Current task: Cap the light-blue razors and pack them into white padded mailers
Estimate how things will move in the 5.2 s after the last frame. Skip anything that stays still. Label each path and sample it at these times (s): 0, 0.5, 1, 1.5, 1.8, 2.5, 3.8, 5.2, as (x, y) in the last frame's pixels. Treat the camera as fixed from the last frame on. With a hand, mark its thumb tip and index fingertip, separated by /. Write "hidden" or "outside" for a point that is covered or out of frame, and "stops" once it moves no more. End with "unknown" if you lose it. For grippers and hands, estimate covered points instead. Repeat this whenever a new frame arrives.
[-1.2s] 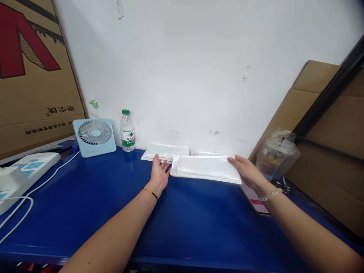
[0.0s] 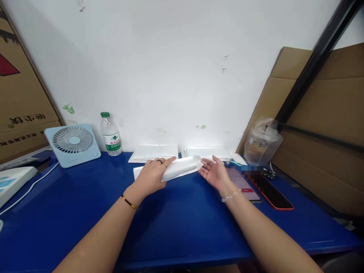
white padded mailer: (169, 168) (178, 154) (174, 152) (137, 173) (127, 172) (132, 176) (142, 172) (122, 184)
left hand: (169, 183)/(175, 160) (193, 145)/(192, 144) (180, 148)/(183, 144) (128, 183)/(148, 165) (118, 182)/(139, 163) (121, 184)/(137, 164) (135, 181)/(139, 157) (185, 179)/(186, 180)
right hand: (212, 155)/(204, 159) (198, 164)/(193, 163) (199, 162)/(200, 171) (195, 167)/(195, 174) (194, 167)/(195, 170) (189, 179)/(184, 169) (205, 179)/(204, 177) (198, 180)/(198, 180)

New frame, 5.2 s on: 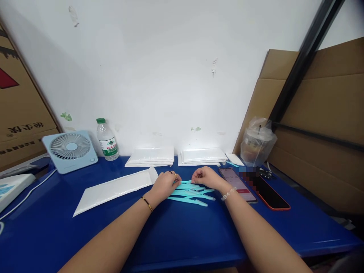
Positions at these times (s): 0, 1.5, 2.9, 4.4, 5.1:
left hand: (180, 182)/(181, 183) (176, 179)/(175, 179) (179, 180)/(178, 182) (187, 186)/(186, 181) (176, 181)/(179, 175)
right hand: (192, 182)/(193, 183) (197, 178)/(199, 178) (197, 181)/(198, 181) (202, 190)/(203, 187) (198, 178)/(198, 178)

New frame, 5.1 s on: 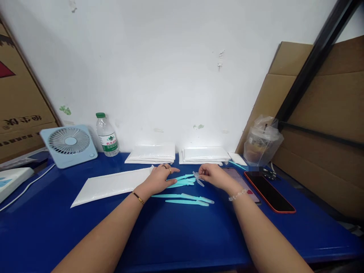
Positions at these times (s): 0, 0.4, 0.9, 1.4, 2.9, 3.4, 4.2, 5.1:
light-blue razor: (187, 202) (187, 202) (187, 202) (187, 202) (173, 193) (187, 194) (182, 200) (182, 200)
light-blue razor: (193, 198) (193, 198) (193, 198) (182, 181) hidden hidden hidden hidden
left hand: (176, 180)/(180, 173) (183, 183)/(182, 183) (179, 178)/(179, 174) (180, 180)/(180, 185) (180, 174)/(178, 180) (189, 195)/(188, 197) (176, 179)/(175, 184) (177, 179)/(176, 184)
right hand: (199, 177)/(200, 177) (188, 190)/(190, 189) (203, 190)/(204, 188) (203, 182)/(203, 182) (197, 163)/(198, 168) (201, 174)/(202, 176) (201, 165)/(199, 167) (198, 165)/(201, 170)

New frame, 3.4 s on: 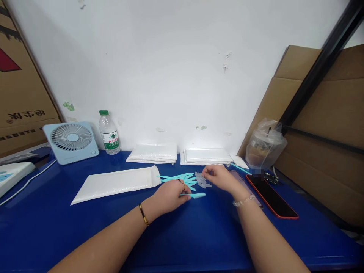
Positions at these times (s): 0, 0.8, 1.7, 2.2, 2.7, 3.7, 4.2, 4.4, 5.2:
light-blue razor: (189, 196) (184, 202) stops
light-blue razor: hidden hidden (184, 177) (183, 192) (182, 195) (182, 195) (182, 195) hidden hidden
light-blue razor: hidden hidden hidden hidden hidden (181, 180) (181, 191) (180, 199) (180, 199)
left hand: (191, 197)/(190, 199) (178, 180)/(177, 185) (179, 180)/(178, 184) (181, 191)/(179, 193) (178, 183)/(177, 185) (178, 181)/(176, 182) (180, 186)/(178, 186) (179, 187)/(179, 185) (178, 186)/(177, 188)
right hand: (203, 176)/(204, 178) (204, 167)/(202, 168) (201, 166)/(203, 172) (199, 179)/(203, 183) (206, 187)/(204, 185) (200, 182)/(199, 179) (201, 181)/(199, 181) (206, 179)/(203, 179) (206, 186)/(203, 186)

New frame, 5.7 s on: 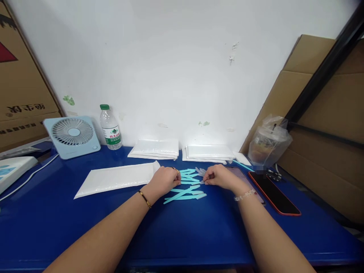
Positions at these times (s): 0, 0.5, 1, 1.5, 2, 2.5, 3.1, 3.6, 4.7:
light-blue razor: hidden hidden hidden hidden (185, 178) (185, 181) (186, 185) stops
clear razor cap: hidden hidden hidden hidden hidden hidden (201, 174) (197, 167) (197, 168)
left hand: (180, 182)/(179, 183) (180, 177)/(182, 172) (178, 176)/(177, 175) (179, 177)/(177, 176) (179, 178)/(178, 177) (180, 180)/(178, 180) (184, 176)/(181, 177) stops
right hand: (206, 183)/(204, 183) (208, 174)/(205, 174) (206, 180)/(205, 180) (202, 177)/(202, 180) (205, 181)/(206, 181) (199, 182)/(199, 184) (205, 175)/(204, 176) (200, 170)/(201, 167) (199, 172)/(200, 169)

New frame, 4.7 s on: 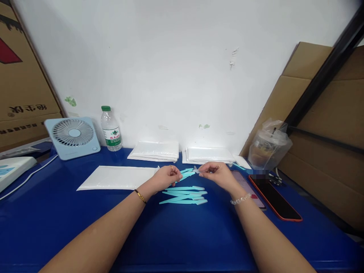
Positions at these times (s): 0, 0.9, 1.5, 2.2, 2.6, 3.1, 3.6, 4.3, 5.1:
light-blue razor: (184, 175) (186, 188) (186, 188) (186, 188) hidden hidden hidden hidden hidden
light-blue razor: hidden hidden (183, 176) (184, 176) (185, 183) stops
clear razor cap: (197, 171) (200, 187) hidden hidden hidden hidden hidden hidden hidden
clear razor cap: hidden hidden (198, 175) (199, 177) (195, 182) (197, 182) hidden hidden hidden
clear razor cap: hidden hidden hidden hidden hidden (209, 174) (204, 178) (196, 178) (196, 179)
left hand: (185, 176)/(180, 177) (184, 181)/(181, 180) (175, 174)/(173, 178) (174, 173)/(172, 178) (179, 179)/(176, 184) (175, 175)/(174, 179) (175, 173)/(173, 178) (176, 174)/(174, 179) (172, 173)/(174, 175)
right hand: (200, 175)/(200, 172) (197, 183)/(198, 182) (201, 176)/(203, 176) (201, 177)/(201, 177) (199, 179)/(197, 180) (211, 175)/(211, 175) (206, 181)/(205, 179) (198, 179)/(197, 178) (202, 171)/(201, 174)

